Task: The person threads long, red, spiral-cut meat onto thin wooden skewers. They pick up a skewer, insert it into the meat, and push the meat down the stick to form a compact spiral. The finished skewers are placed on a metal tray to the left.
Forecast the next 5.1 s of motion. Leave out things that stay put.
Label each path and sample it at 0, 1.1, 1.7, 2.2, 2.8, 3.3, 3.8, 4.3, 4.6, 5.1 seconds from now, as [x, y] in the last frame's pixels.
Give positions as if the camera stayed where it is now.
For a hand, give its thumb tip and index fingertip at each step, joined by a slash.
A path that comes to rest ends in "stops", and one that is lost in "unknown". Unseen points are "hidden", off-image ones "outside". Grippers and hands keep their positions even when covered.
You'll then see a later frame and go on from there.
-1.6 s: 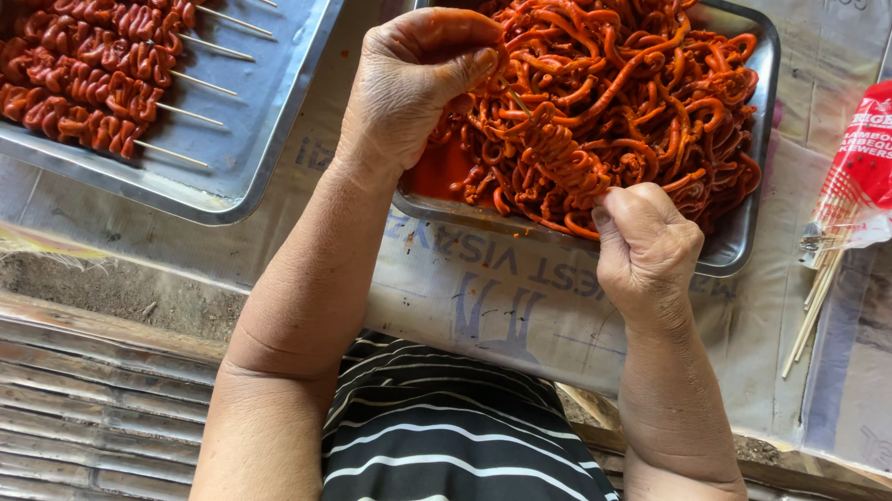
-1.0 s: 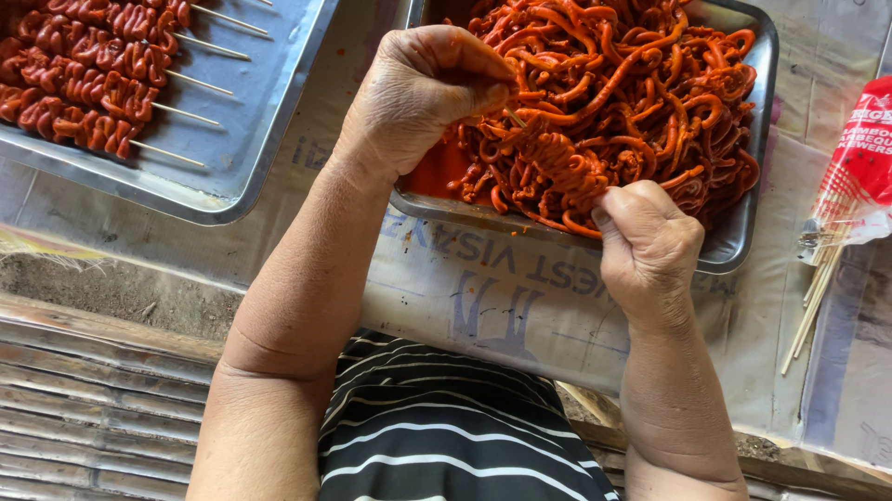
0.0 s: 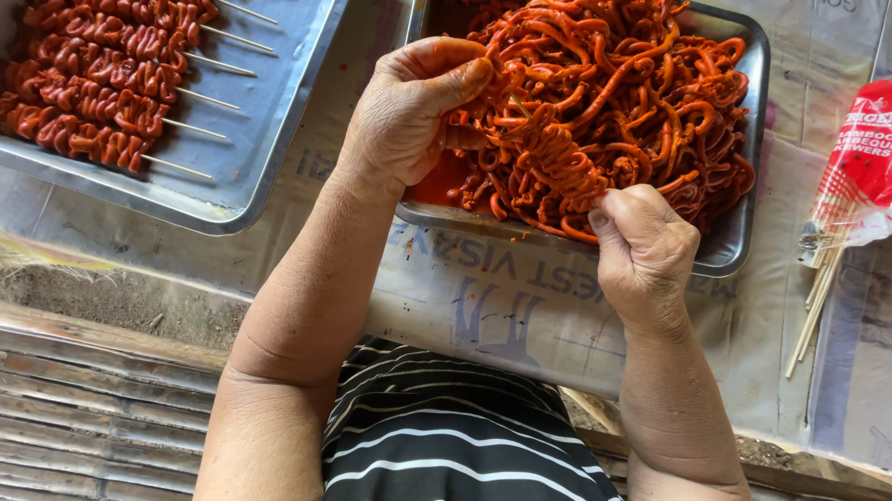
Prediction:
wooden skewer loaded with red meat: [560, 159] [560, 155] [557, 160] [556, 156] [571, 147] [547, 145] [545, 153] [551, 148] [554, 147] [545, 150]
left hand: [480, 62]/[489, 56] [470, 66]/[473, 45] [477, 68]/[472, 44] [477, 64]/[488, 51] [485, 51]/[488, 46] [470, 60]/[483, 53] [475, 59]/[483, 51] [479, 49]/[492, 63] [492, 83]/[497, 61] [469, 65]/[474, 48]

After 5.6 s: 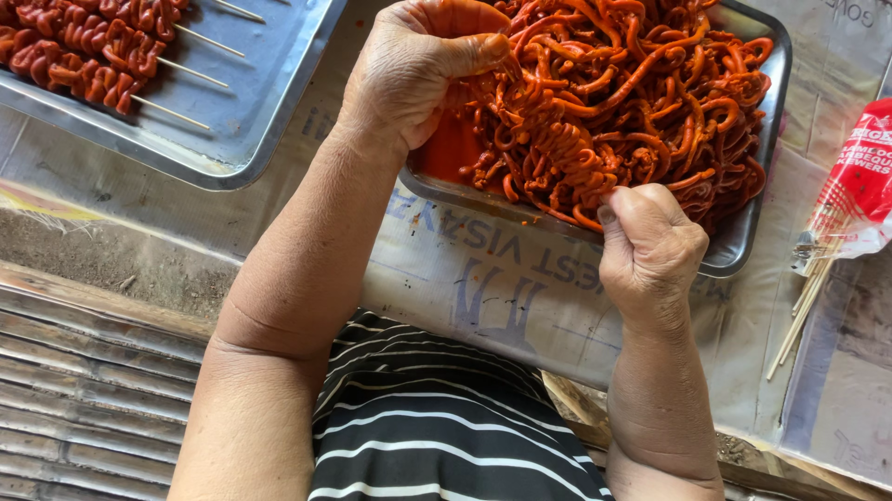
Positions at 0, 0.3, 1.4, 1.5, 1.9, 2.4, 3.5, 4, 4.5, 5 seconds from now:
wooden skewer loaded with red meat: [560, 139] [562, 140] [567, 136] [566, 136] [571, 145] [570, 136] [559, 147] [588, 127] [559, 133] [558, 142]
left hand: [503, 46]/[501, 20] [507, 45]/[503, 22] [498, 33]/[510, 36] [500, 36]/[511, 38] [522, 66]/[528, 60] [515, 48]/[522, 24] [522, 87]/[524, 69] [538, 93]/[541, 61] [502, 51]/[509, 46] [507, 66]/[513, 60]

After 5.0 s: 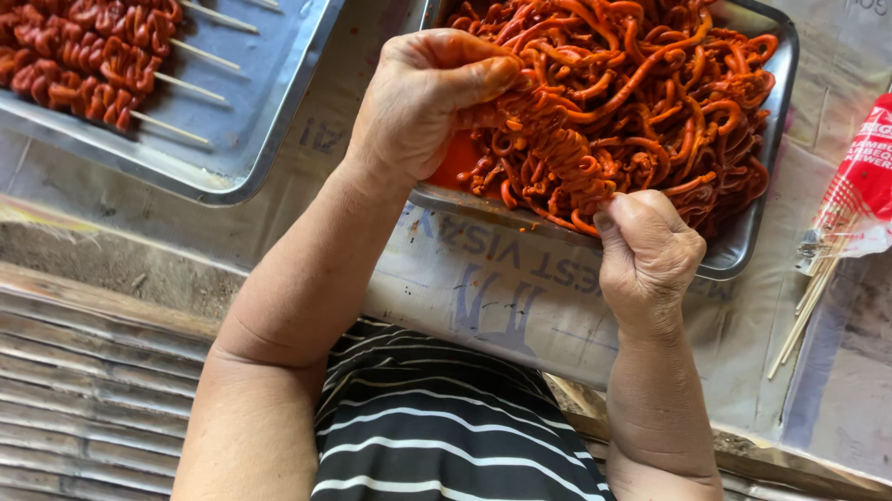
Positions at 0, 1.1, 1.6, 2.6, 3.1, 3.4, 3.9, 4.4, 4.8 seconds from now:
wooden skewer loaded with red meat: [555, 143] [562, 136] [572, 123] [565, 115] [562, 124] [557, 122] outside outside outside
left hand: [502, 65]/[509, 58] [557, 103]/[563, 86] [575, 136]/[584, 109] [540, 78]/[545, 43] [547, 86]/[549, 59] [518, 65]/[519, 48] [559, 106]/[564, 47] [567, 169]/[580, 85] [575, 161]/[586, 93]
right hand: [594, 208]/[604, 205] [590, 202]/[594, 196] [604, 198]/[603, 189] [596, 198]/[601, 194] [596, 201]/[599, 197] [595, 197]/[599, 183] outside outside outside

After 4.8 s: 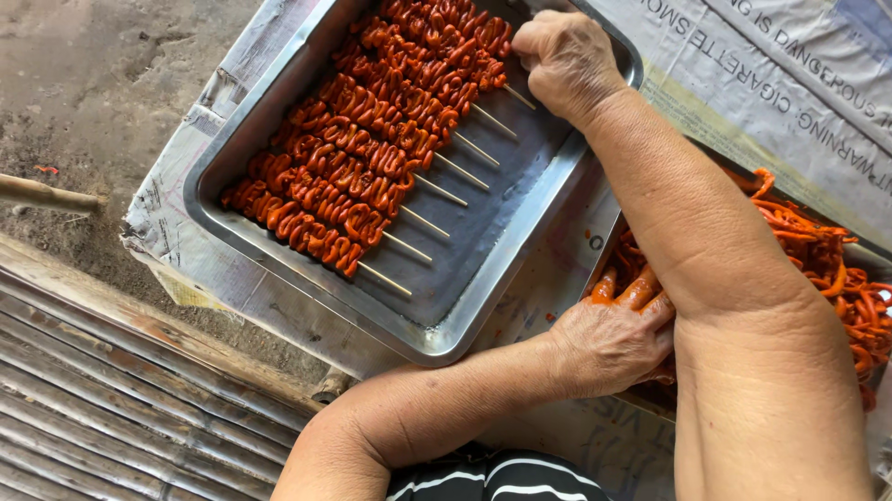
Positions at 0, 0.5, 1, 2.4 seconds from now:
wooden skewer loaded with red meat: [471, 22] [481, 39] hidden hidden
left hand: [670, 379]/[688, 318] [658, 377]/[684, 312] [623, 342]/[667, 316] [751, 321]/[755, 336]
right hand: [526, 48]/[513, 49] [552, 77]/[541, 71] unknown

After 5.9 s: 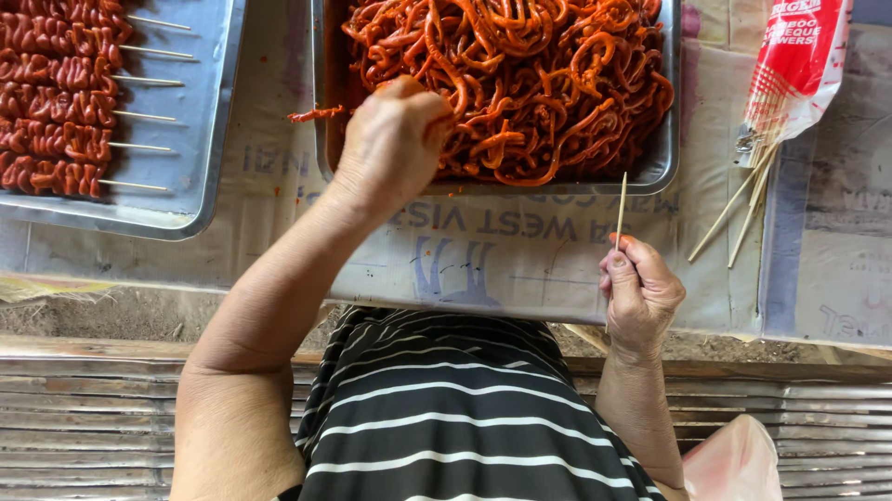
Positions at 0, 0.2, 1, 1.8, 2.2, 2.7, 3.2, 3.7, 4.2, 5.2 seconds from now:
thin bare wooden skewer: [620, 223] [619, 220] [537, 123] [459, 96] [456, 85] [458, 87] [453, 99] [463, 87] [461, 98] [453, 105]
long strand of red meat: [449, 86] [436, 34] [388, 24] [409, 38] [418, 28] [435, 33] [418, 47] [413, 22] [421, 52] [417, 58]
left hand: [450, 123]/[447, 117] [432, 45]/[428, 45] outside [386, 12]/[400, 5] [398, 22]/[414, 9] [425, 35]/[438, 22] [389, 14]/[423, 46] [404, 30]/[423, 15] [405, 33]/[400, 7] [411, 43]/[404, 13]
right hand: [615, 255]/[615, 239] [614, 252]/[613, 239] [543, 87]/[534, 80] [484, 120]/[476, 109] [481, 114]/[472, 105] [481, 112]/[473, 106] [469, 115]/[465, 107] [482, 116]/[478, 105] [473, 119]/[474, 109] [472, 124]/[467, 119]

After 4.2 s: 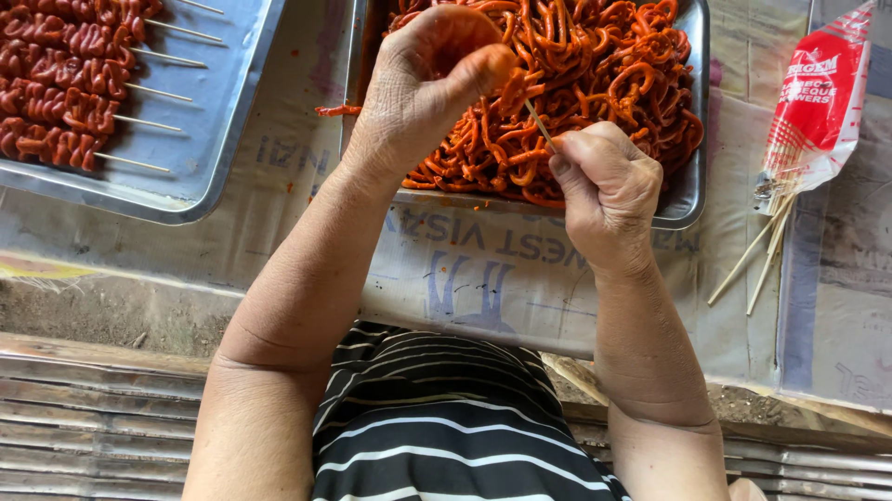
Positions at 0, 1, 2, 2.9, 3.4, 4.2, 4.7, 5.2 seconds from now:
thin bare wooden skewer: [544, 131] [534, 136] [547, 131] [541, 137] [546, 138] [531, 146] stops
long strand of red meat: [513, 86] [504, 91] [527, 97] [521, 102] [526, 104] [507, 115] [510, 116] [508, 109]
left hand: [504, 68]/[500, 44] [501, 77]/[499, 51] [490, 58]/[506, 49] [493, 69]/[501, 6] [511, 114]/[535, 69] [488, 76]/[490, 54] [509, 87]/[509, 69] [492, 75]/[497, 53]
right hand: [550, 150]/[557, 142] [546, 155]/[547, 150] [557, 154]/[557, 143] [551, 161]/[554, 153] [552, 159]/[558, 158] [545, 162]/[543, 157] stops

